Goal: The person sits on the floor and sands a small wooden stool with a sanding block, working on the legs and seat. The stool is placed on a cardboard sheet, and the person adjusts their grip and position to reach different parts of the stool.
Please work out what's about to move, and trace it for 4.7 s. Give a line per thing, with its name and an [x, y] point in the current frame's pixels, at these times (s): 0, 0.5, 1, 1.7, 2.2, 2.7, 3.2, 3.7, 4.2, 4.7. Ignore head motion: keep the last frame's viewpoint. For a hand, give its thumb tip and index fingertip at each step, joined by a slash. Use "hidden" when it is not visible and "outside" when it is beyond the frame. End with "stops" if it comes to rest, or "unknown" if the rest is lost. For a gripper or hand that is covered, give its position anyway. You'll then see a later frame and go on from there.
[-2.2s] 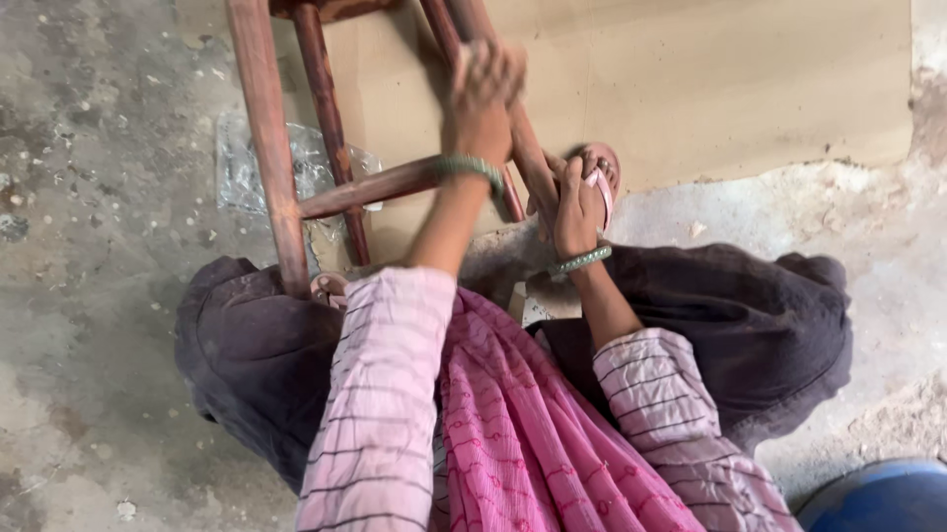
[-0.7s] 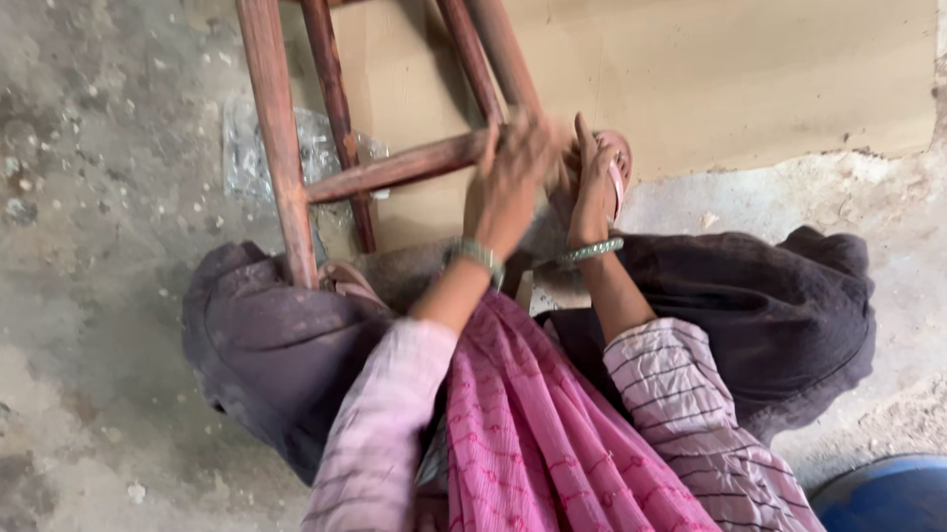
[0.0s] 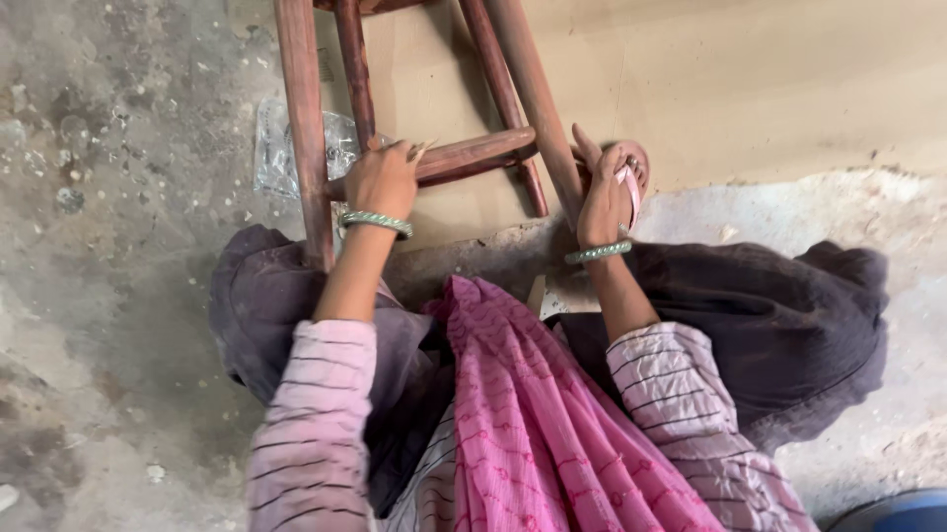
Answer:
reddish wooden stool: [422, 77] [421, 89] [420, 82] [421, 83] [421, 77] [423, 92] [420, 108] [417, 108] [427, 117] [419, 123]
worn brown sandpaper piece: [402, 152] [553, 194] [564, 210] [563, 192] [570, 212] [547, 159] [534, 186] [557, 212] [561, 185] [534, 203]
left hand: [432, 153]/[433, 150] [558, 212]/[549, 186] [572, 206]/[566, 207] [573, 194]/[554, 159] [579, 207]/[570, 173] [569, 186]/[570, 182] [553, 191]/[551, 207] [574, 188]/[570, 177] [577, 197]/[584, 196] [499, 187]/[544, 178]
right hand: [616, 147]/[578, 130] [617, 149]/[577, 132] [602, 142]/[568, 123] [603, 143]/[569, 127] [612, 142]/[568, 126] [603, 144]/[566, 125] [603, 150]/[560, 130] [613, 153]/[568, 133] [611, 144]/[573, 120] [521, 248]/[533, 151]

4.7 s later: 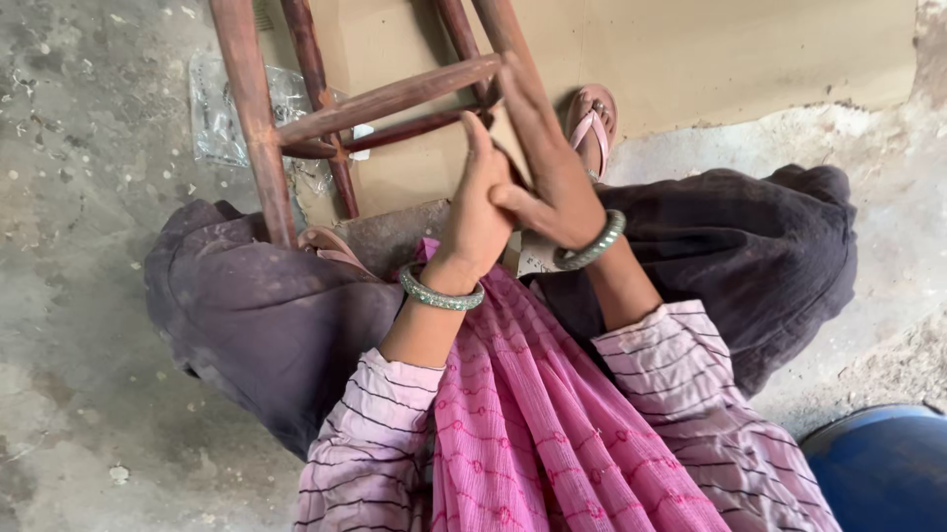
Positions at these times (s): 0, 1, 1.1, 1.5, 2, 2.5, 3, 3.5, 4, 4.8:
reddish wooden stool: [370, 44] [379, 43] [383, 42] [375, 41] [377, 40] [373, 32] [369, 30] [369, 17] [370, 21] [372, 12]
worn brown sandpaper piece: [503, 140] [557, 118] [562, 114] [564, 135] [555, 116] [566, 139] [554, 143] [554, 124] [552, 121] [608, 134]
left hand: [465, 128]/[511, 119] [433, 70]/[429, 100] [435, 68]/[432, 100] [428, 71]/[425, 100] [428, 75]/[426, 103] [423, 73]/[421, 103] [419, 77]/[419, 100] [420, 62]/[420, 92] [418, 69]/[418, 95] [433, 62]/[432, 91]
right hand: [493, 184]/[499, 77] [538, 130]/[573, 89] [539, 120]/[569, 101] [548, 138]/[584, 106] [534, 134]/[551, 102] [533, 130]/[534, 113] [540, 147]/[565, 119] [544, 119]/[561, 99] [544, 120]/[563, 103] [563, 138]/[600, 101]

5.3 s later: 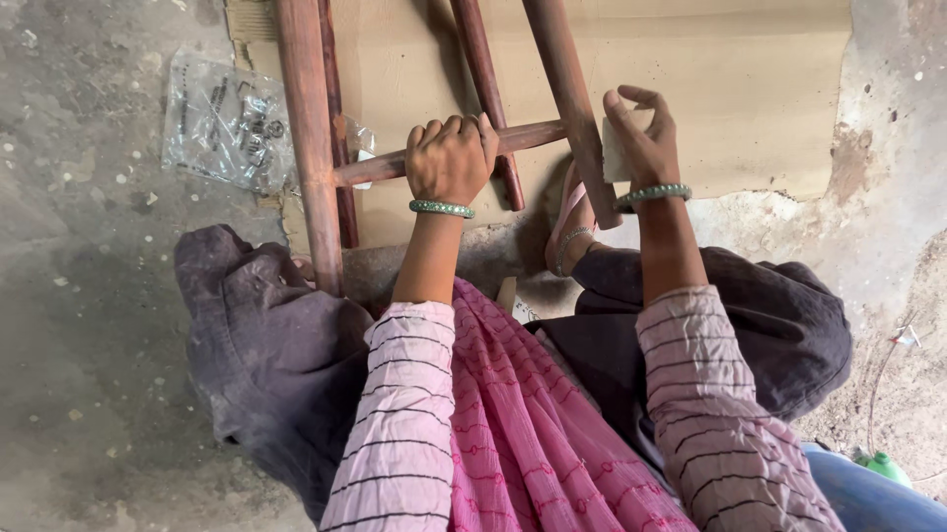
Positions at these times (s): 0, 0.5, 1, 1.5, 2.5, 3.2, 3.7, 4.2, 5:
reddish wooden stool: [426, 71] [429, 70] [427, 72] [440, 72] [438, 67] [443, 67] [451, 109] [450, 94] [447, 71]
worn brown sandpaper piece: [617, 151] [573, 179] [607, 157] [607, 138] [601, 125] [662, 132] [623, 161] [520, 253] [493, 248]
left hand: [483, 117]/[469, 138] [567, 164]/[557, 158] [547, 107]/[532, 105] [497, 83]/[477, 128] [497, 88]/[487, 129] [491, 92]/[482, 130] [498, 94]/[481, 111] unknown
right hand: [614, 99]/[625, 96] [603, 119]/[576, 120] [594, 169]/[598, 158] [605, 122]/[626, 103] [611, 106]/[609, 99] [656, 125]/[673, 145] [628, 158]/[614, 126] [509, 241]/[506, 240] [479, 248]/[483, 232]

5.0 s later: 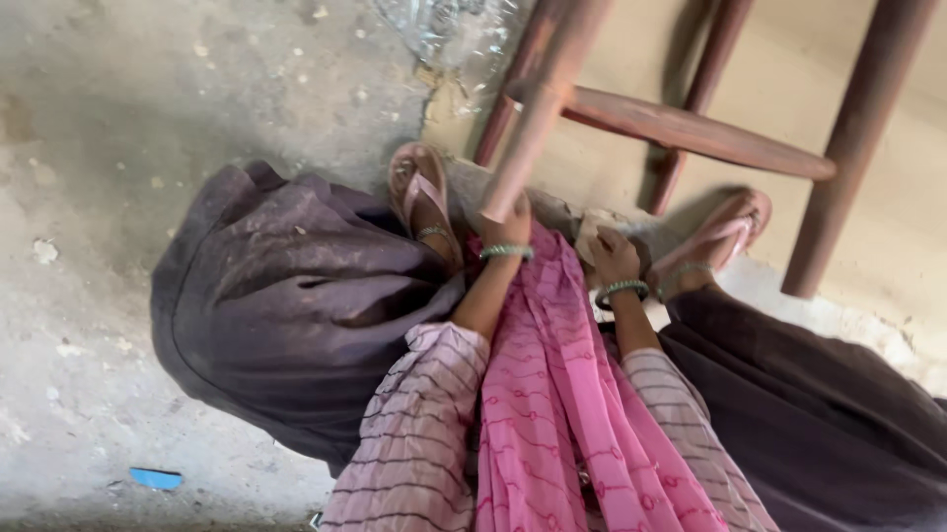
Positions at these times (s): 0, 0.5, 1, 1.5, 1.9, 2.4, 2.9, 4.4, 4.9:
worn brown sandpaper piece: [598, 236] [603, 244] [589, 201] hidden hidden hidden hidden hidden hidden
pale beige sandpaper piece: hidden hidden [289, 441] [289, 441] [289, 441] [292, 433] [191, 289] [621, 313] [617, 327]
left hand: [524, 185]/[516, 171] [459, 73]/[432, 60] outside [147, 312]/[142, 303] [374, 444]/[371, 453] [336, 385]/[319, 438] [220, 255]/[189, 240] [587, 249]/[591, 236] [598, 246]/[600, 238]
right hand: [586, 229]/[596, 216] [593, 236]/[598, 224] [576, 191]/[580, 174] [629, 153]/[644, 147] [647, 123]/[668, 113] [732, 179]/[763, 170] [611, 240]/[607, 202] [621, 293]/[630, 272] [582, 311]/[603, 282]

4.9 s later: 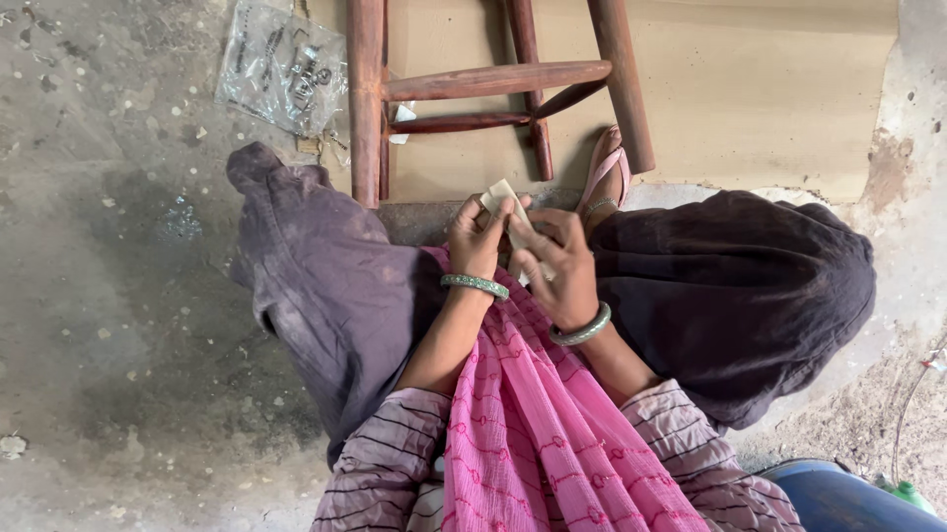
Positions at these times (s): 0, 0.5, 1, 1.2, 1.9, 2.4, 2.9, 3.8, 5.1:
reddish wooden stool: [481, 41] [481, 41] [481, 41] [481, 41] outside outside outside outside outside
pale beige sandpaper piece: [511, 214] [531, 217] [542, 200] [544, 187] [656, 99] [633, 97] [639, 90] [646, 76] [608, 42]
left hand: [510, 200]/[511, 196] [518, 208]/[520, 201] [502, 185]/[504, 186] [503, 186]/[507, 184] [513, 55]/[493, 101] [528, 68]/[512, 107] [534, 67]/[517, 107] [527, 66]/[514, 101] [520, 76]/[508, 100]
right hand: [514, 250]/[515, 215] [535, 229]/[537, 219] [535, 199]/[534, 190] [531, 185]/[523, 179] [649, 108]/[660, 93] [642, 102]/[650, 88] [646, 104]/[656, 86] [656, 69]/[664, 53] [609, 66]/[604, 74]

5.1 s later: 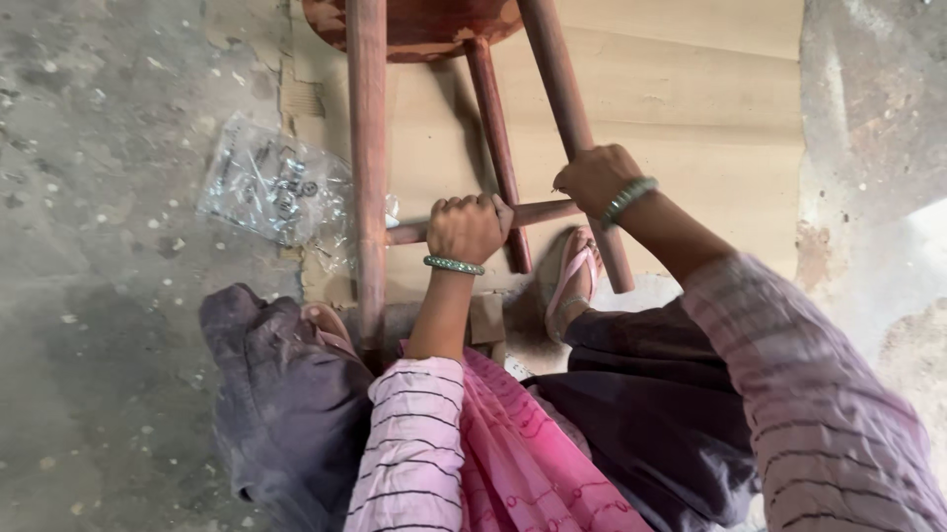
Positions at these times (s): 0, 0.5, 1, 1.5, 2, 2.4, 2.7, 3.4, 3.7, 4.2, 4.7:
pale beige sandpaper piece: [574, 180] [595, 207] [594, 191] [583, 175] [600, 219] [604, 227] [611, 229] [607, 233] [606, 228] [599, 206] [668, 237]
right hand: [572, 183]/[568, 188] [583, 185]/[573, 173] [588, 189]/[582, 168] [586, 190]/[582, 167] [589, 199]/[589, 180] [596, 210]/[593, 187] [607, 221]/[603, 201] [598, 210]/[608, 201] [597, 208]/[610, 208] [596, 213]/[613, 209] [666, 228]/[666, 226]

